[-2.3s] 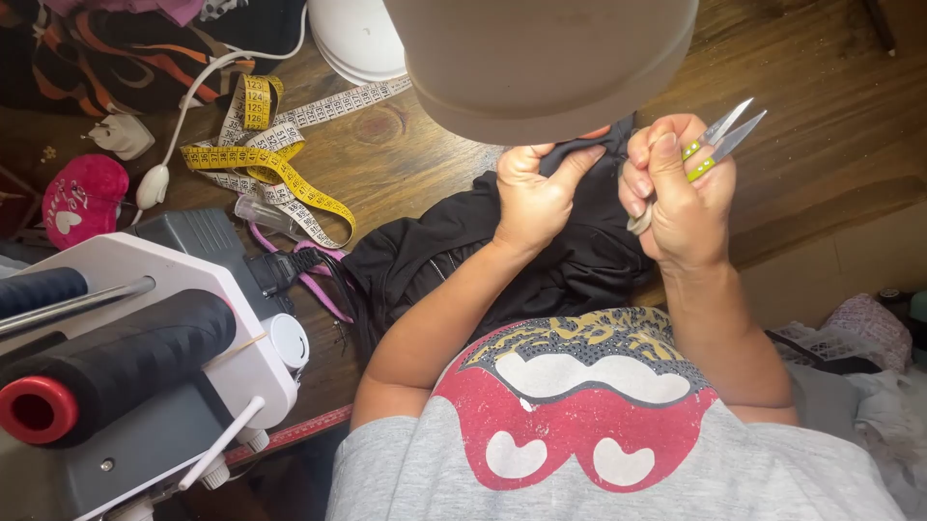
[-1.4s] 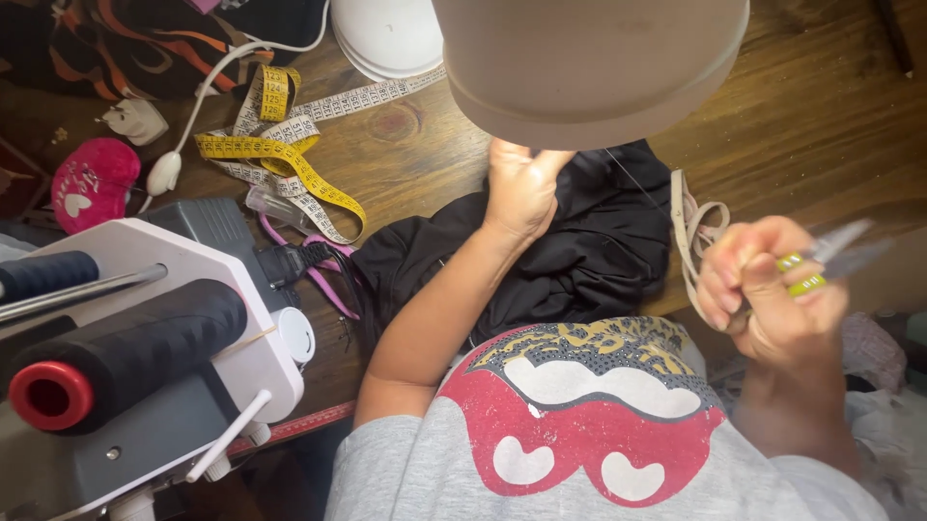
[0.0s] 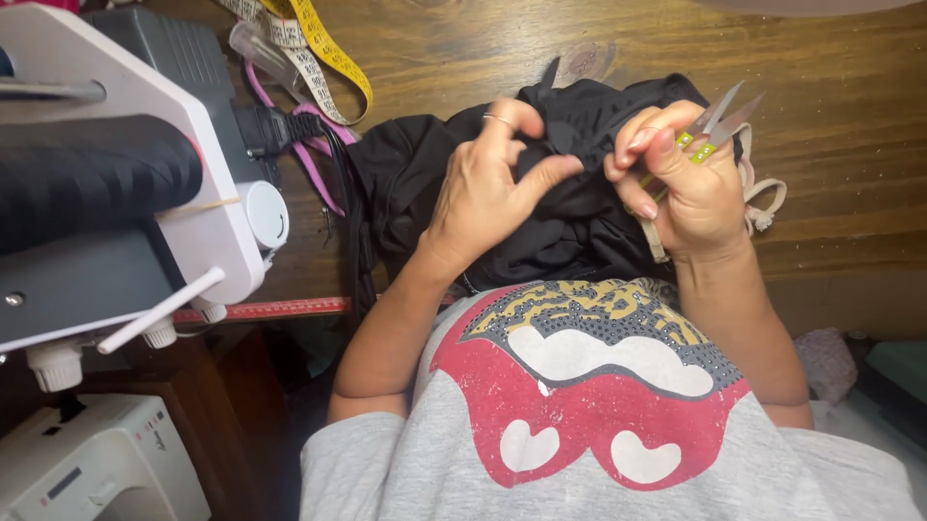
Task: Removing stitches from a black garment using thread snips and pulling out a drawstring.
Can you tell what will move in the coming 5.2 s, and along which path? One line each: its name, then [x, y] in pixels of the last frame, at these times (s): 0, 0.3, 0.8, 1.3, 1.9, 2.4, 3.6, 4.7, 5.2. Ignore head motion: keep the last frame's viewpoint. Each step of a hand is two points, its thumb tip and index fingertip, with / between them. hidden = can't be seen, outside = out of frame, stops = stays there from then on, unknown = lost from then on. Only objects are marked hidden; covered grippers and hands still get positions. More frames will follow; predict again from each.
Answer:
black garment: [550, 210] [557, 210] [547, 180] [565, 152] [563, 165] [585, 185] [572, 211] [584, 163] [575, 191]
green thread snips: [707, 136] [706, 127] [786, 118] [757, 121] [721, 124] [693, 100] [660, 161] hidden [662, 167]
beige drawstring cord: [756, 195] [753, 195] [674, 207] [805, 184] [768, 191] [768, 178] [762, 174] hidden [801, 147]
left hand: [575, 163]/[537, 130] [596, 178]/[565, 147] [456, 76]/[467, 70] [506, 75]/[508, 45] [546, 109]/[559, 87] [580, 136]/[597, 123] [576, 156]/[584, 136] [515, 65]/[536, 56] [567, 106]/[571, 77]
right hand: [665, 124]/[638, 149] [664, 120]/[652, 143] [734, 118]/[736, 131] [891, 87]/[918, 71] [702, 73]/[701, 101] [618, 75]/[626, 81] [586, 118]/[590, 119] unknown

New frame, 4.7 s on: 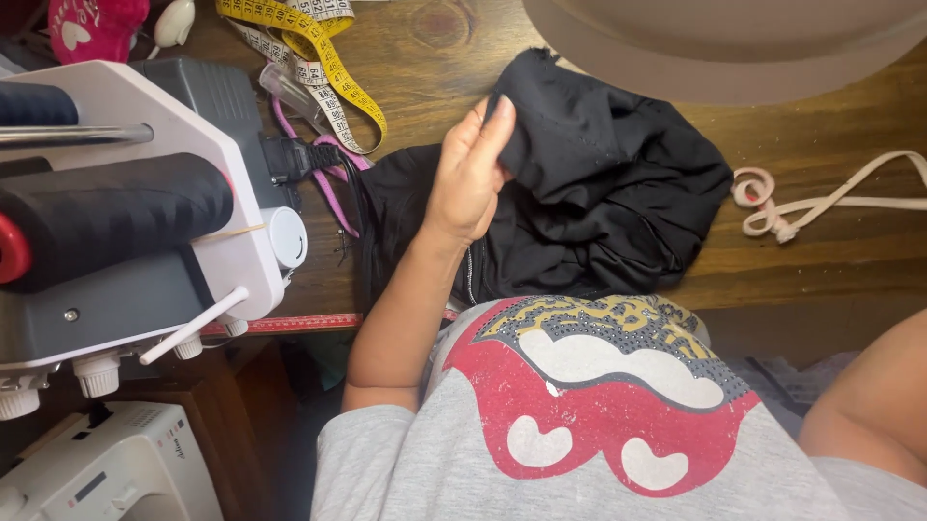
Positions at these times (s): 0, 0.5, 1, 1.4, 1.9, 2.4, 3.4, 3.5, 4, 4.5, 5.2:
black garment: [579, 195] [569, 222] [580, 218] [584, 226] [591, 224] [612, 226] [594, 217] [592, 225] [596, 214] [581, 212] [590, 229]
green thread snips: hidden [649, 202] [700, 148] [695, 139] [725, 138] [706, 229] [735, 207] [738, 205] [752, 171] [752, 153] [752, 132]
beige drawstring cord: hidden [777, 187] [789, 190] [787, 190] [798, 186] [804, 173] [854, 213] [859, 217] [845, 207] [840, 207] [833, 208]
left hand: [514, 107]/[533, 98] [562, 144]/[565, 117] [576, 145]/[586, 124] [604, 180]/[591, 112] [614, 171]/[626, 139] [631, 160]/[640, 144] [583, 125]/[605, 122] [591, 127]/[607, 134] [598, 134]/[606, 153] [481, 111]/[552, 47] [640, 159]/[638, 91]

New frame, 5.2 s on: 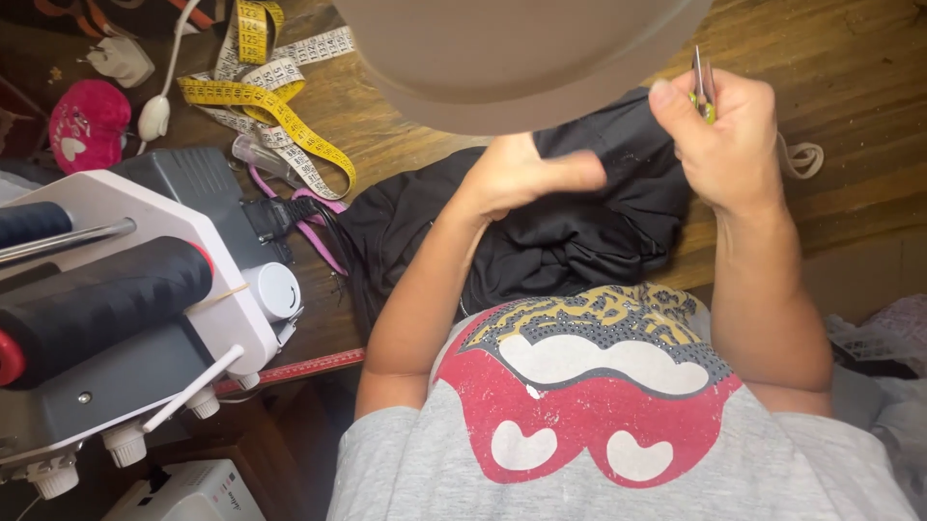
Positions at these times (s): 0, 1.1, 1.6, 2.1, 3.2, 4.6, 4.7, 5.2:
black garment: [565, 224] [570, 217] [579, 202] [569, 216] [577, 213] [566, 229] [567, 229] [582, 208]
green thread snips: [702, 98] [659, 197] [654, 178] [650, 161] [674, 167] [678, 188] [676, 191] [666, 212]
beige drawstring cord: [801, 156] [774, 165] [779, 159] [776, 166] [793, 157] [775, 163] [776, 163] [747, 170]
left hand: [592, 148]/[581, 83] [592, 120]/[575, 150] [577, 103]/[577, 122] [599, 147]/[596, 117] [598, 133]/[608, 131] [615, 174]/[550, 184] [614, 180]/[545, 187] [592, 142]/[596, 128]
right hand: [654, 92]/[661, 110] [617, 139]/[620, 144] [875, 117]/[843, 109] [664, 134]/[659, 134] [632, 141]/[651, 135] [635, 149]/[637, 164] [630, 152]/[632, 166] [839, 121]/[823, 133]

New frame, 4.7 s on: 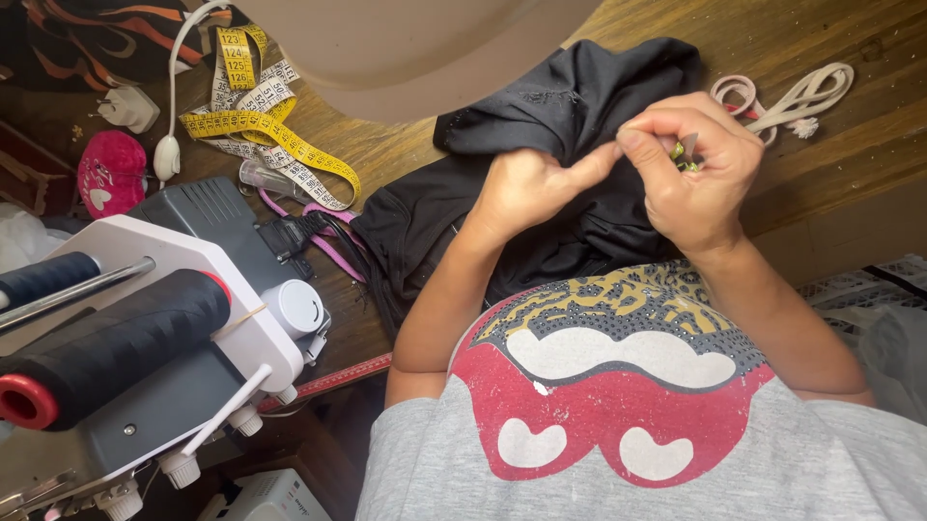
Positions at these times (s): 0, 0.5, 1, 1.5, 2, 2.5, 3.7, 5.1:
black garment: [572, 210] [583, 187] [568, 193] [580, 201] [576, 203] [575, 186] [569, 198] [569, 204]
green thread snips: [684, 152] [673, 177] [662, 205] [702, 132] [691, 143] hidden [693, 185] [702, 179]
beige drawstring cord: [792, 104] [768, 116] [788, 109] [805, 103] [797, 106] hidden [797, 106] [780, 114]
left hand: [617, 150]/[543, 169] [582, 115]/[586, 100] [596, 117]/[602, 115] [607, 134]/[611, 116] [604, 143]/[613, 114] [584, 122]/[598, 106] [581, 105]/[573, 138] [601, 115]/[604, 124]
right hand: [627, 119]/[632, 133] [869, 43]/[851, 60] [621, 141]/[625, 134] [631, 115]/[638, 126] [633, 112]/[646, 129] unknown

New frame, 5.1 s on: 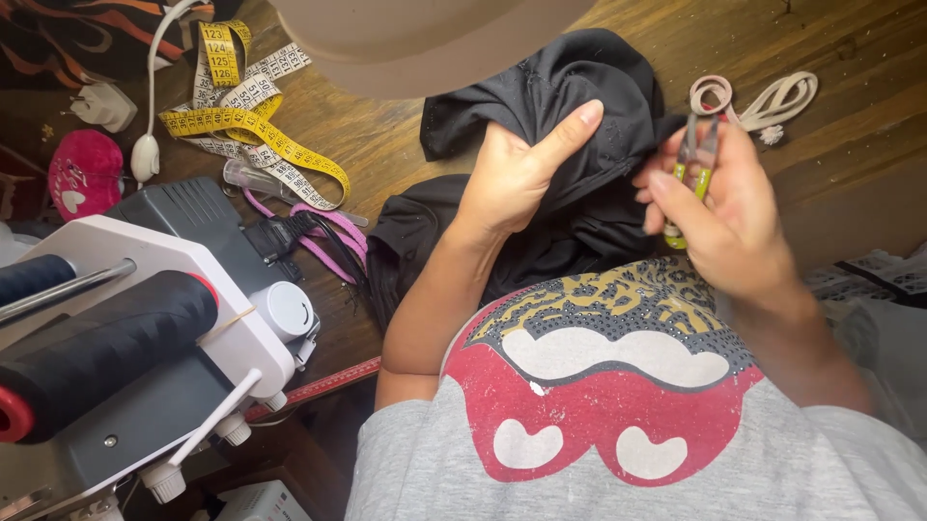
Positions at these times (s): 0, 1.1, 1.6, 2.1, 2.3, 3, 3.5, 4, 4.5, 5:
green thread snips: [692, 171] [721, 203] [673, 195] [670, 196] [669, 197] [638, 186] [637, 187] [640, 180] [666, 184] [674, 145]
beige drawstring cord: [768, 106] [754, 118] [760, 118] [771, 132] [748, 124] [754, 124] [752, 127] [753, 126] [753, 123] [758, 117]
left hand: [596, 106]/[598, 115] [615, 140]/[610, 135] [617, 138]/[549, 158] [605, 129]/[554, 151] [604, 137]/[565, 140] [598, 134]/[588, 94] [605, 134]/[594, 92] [605, 135]/[597, 100] [616, 133]/[599, 112] [630, 124]/[605, 117]
right hand: [657, 172]/[671, 151] [661, 177]/[681, 165] [640, 146]/[636, 158] [925, 92]/[886, 71] [659, 192]/[654, 172] [627, 184]/[620, 172] [627, 182]/[620, 174] [630, 178]/[623, 174] [624, 152]/[636, 152] [647, 137]/[640, 145]

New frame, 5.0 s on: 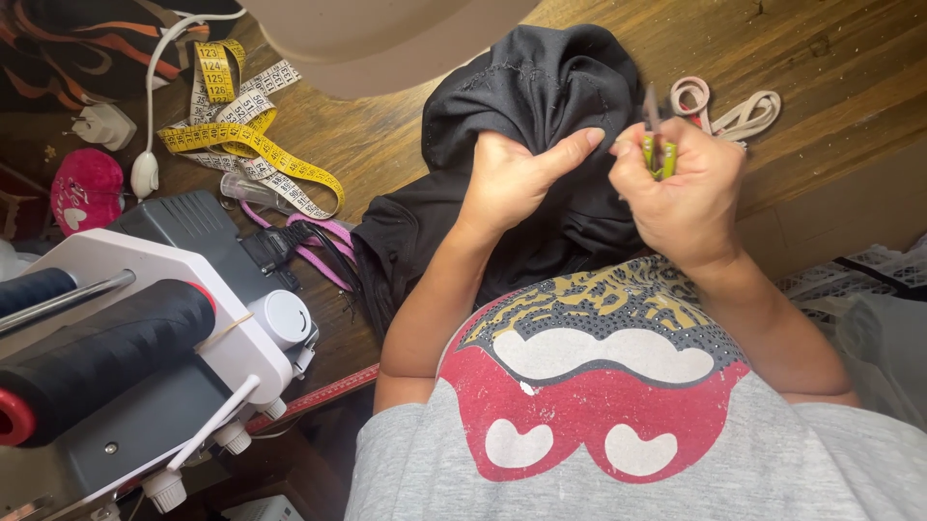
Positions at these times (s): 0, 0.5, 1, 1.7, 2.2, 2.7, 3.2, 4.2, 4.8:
black garment: [558, 188] [563, 176] [559, 191] [563, 183] [557, 193] [551, 195] [554, 198] [551, 189] [530, 183]
green thread snips: [658, 145] [661, 140] [665, 135] [686, 169] [625, 128] [621, 127] [625, 131] [625, 131] [571, 82]
beige drawstring cord: [736, 116] [740, 123] [744, 131] [737, 125] hidden hidden hidden hidden [700, 160]
left hand: [613, 126]/[589, 121] [582, 115]/[506, 145] [603, 146]/[586, 103] [597, 139]/[561, 123] [593, 134]/[516, 150] [589, 132]/[532, 150] [590, 134]/[563, 151] [587, 138]/[581, 103] [526, 109]/[498, 75]

